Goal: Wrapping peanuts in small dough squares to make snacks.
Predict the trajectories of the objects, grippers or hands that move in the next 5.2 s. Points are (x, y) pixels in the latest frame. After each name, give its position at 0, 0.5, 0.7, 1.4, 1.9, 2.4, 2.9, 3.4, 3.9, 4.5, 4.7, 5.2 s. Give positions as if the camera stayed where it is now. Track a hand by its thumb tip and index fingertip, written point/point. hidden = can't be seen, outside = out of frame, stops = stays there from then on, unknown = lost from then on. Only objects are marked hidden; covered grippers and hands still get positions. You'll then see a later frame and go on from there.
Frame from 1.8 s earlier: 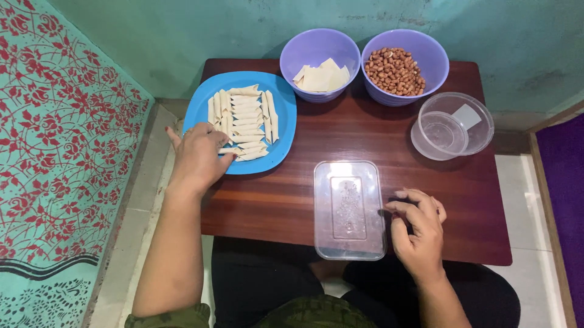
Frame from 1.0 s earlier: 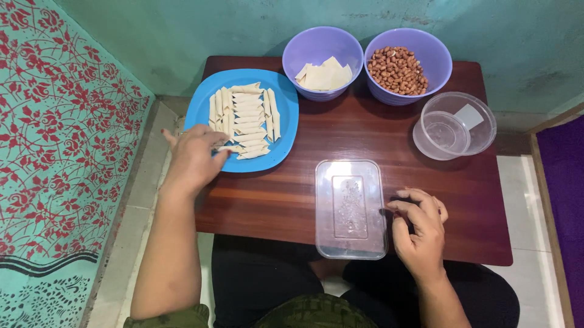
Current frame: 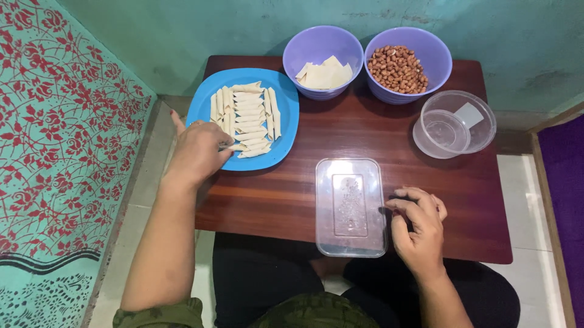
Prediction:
small dough square: hidden hidden hidden hidden (339, 57) (359, 173) (352, 173) (356, 175) (361, 176) (357, 199) (349, 211) (352, 214)
left hand: (232, 153)/(231, 146) (232, 150)/(228, 143) (228, 149)/(219, 141) (318, 84)/(314, 76) (321, 63)/(318, 67) (350, 166)/(351, 164) (354, 154)/(347, 161) (353, 189)/(356, 164) (325, 71)/(322, 68) (346, 228)/(344, 206) (352, 254)/(338, 211) (350, 275)/(336, 214)
right hand: (399, 216)/(386, 207) (398, 215)/(385, 207) (397, 216)/(385, 207) (399, 211)/(387, 207) (400, 212)/(388, 207) (365, 195)/(366, 175) (352, 190)/(356, 173) (365, 182)/(361, 178) (372, 177)/(369, 178) (369, 191)/(363, 186) (366, 206)/(360, 198) (386, 207)/(377, 198)

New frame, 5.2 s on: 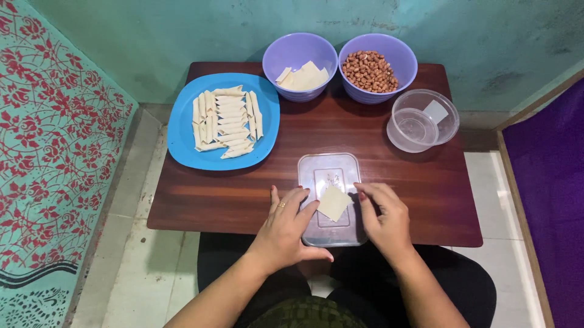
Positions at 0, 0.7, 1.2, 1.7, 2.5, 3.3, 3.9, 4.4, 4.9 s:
left hand: (333, 262)/(317, 204) (335, 252)/(317, 201) (336, 249)/(316, 205) (335, 251)/(318, 203) (336, 247)/(317, 203) (328, 226)/(332, 210) (333, 223)/(334, 207) (332, 223)/(332, 210) (335, 219)/(329, 213)
right hand: (364, 194)/(356, 186) (360, 201)/(351, 187) (358, 200)/(349, 189) (356, 197)/(348, 188) (378, 79)/(378, 80) (340, 213)/(341, 214) (351, 215)/(340, 212) stops

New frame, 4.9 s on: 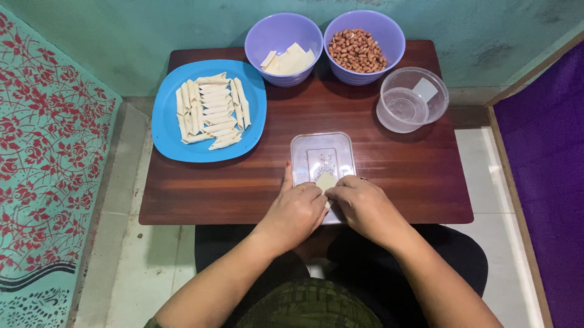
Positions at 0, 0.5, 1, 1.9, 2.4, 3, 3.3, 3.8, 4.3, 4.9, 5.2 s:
left hand: (328, 207)/(322, 201) (323, 210)/(322, 199) (326, 206)/(324, 199) (326, 203)/(323, 201) (324, 201)/(321, 199) (326, 201)/(322, 200) (325, 199)/(321, 196) (326, 199)/(322, 195) (323, 195)/(320, 196) stops
right hand: (339, 201)/(331, 201) (340, 207)/(335, 204) (343, 205)/(334, 201) (333, 203)/(331, 199) (335, 204)/(330, 199) (332, 202)/(332, 198) (332, 204)/(332, 199) (332, 199)/(331, 194) (335, 199)/(331, 190) stops

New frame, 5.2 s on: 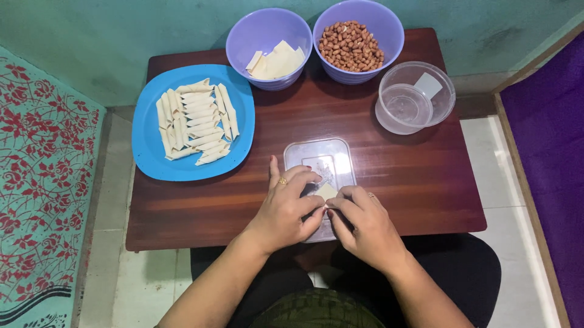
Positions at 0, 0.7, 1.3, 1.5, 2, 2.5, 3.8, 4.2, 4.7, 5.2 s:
small dough square: (326, 194) (325, 195) (329, 198) (330, 199) (331, 199) (334, 203) (330, 199) stops
right hand: (332, 212)/(328, 202) (338, 211)/(330, 202) (356, 198)/(351, 194) (419, 113)/(400, 108) (403, 100)/(419, 96) (345, 216)/(328, 195) (413, 93)/(427, 103) (359, 215)/(339, 196) (357, 223)/(340, 198) (346, 216)/(344, 190)

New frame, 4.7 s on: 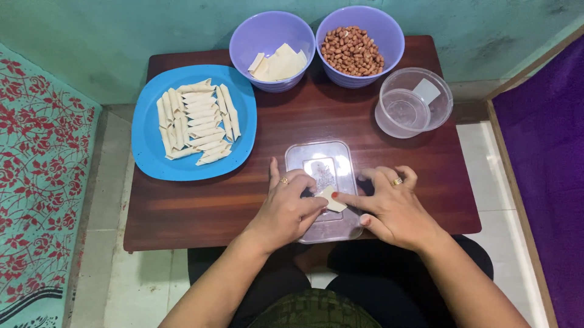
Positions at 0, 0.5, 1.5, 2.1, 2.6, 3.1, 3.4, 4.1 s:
small dough square: (331, 200) (333, 200) (328, 191) stops
left hand: (325, 207)/(322, 206) (326, 205)/(321, 204) (323, 200)/(313, 202) (322, 205)/(315, 203) (322, 199)/(315, 199) (322, 198)/(315, 196) (322, 191)/(312, 195) (321, 195)/(319, 193)
right hand: (357, 224)/(340, 199) (345, 217)/(343, 192) (331, 209)/(330, 195) (329, 208)/(329, 188) (332, 205)/(329, 186) (333, 202)/(330, 184) (334, 202)/(329, 184) (327, 199)/(328, 190)

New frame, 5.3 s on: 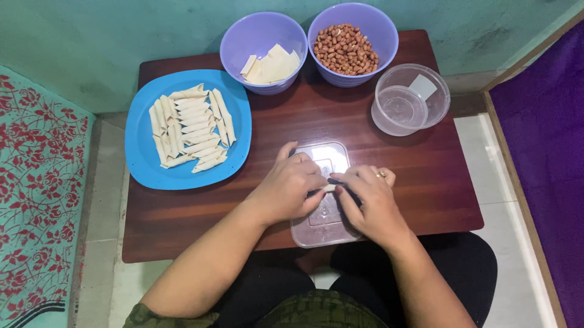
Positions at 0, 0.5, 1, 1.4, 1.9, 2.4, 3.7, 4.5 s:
small dough square: (329, 188) (332, 187) (336, 220) (328, 218) (326, 209) (321, 202) (319, 172) (323, 179)
left hand: (324, 195)/(324, 187) (326, 194)/(324, 183) (329, 227)/(324, 220) (324, 224)/(325, 215) (321, 211)/(320, 208) (320, 223)/(323, 210) (311, 196)/(316, 174) (319, 182)/(317, 179)
right hand: (338, 191)/(332, 182) (345, 192)/(339, 181) (345, 236)/(340, 230) (336, 226)/(331, 222) (332, 221)/(327, 210) (329, 233)/(326, 205) (328, 202)/(325, 175) (335, 185)/(329, 180)

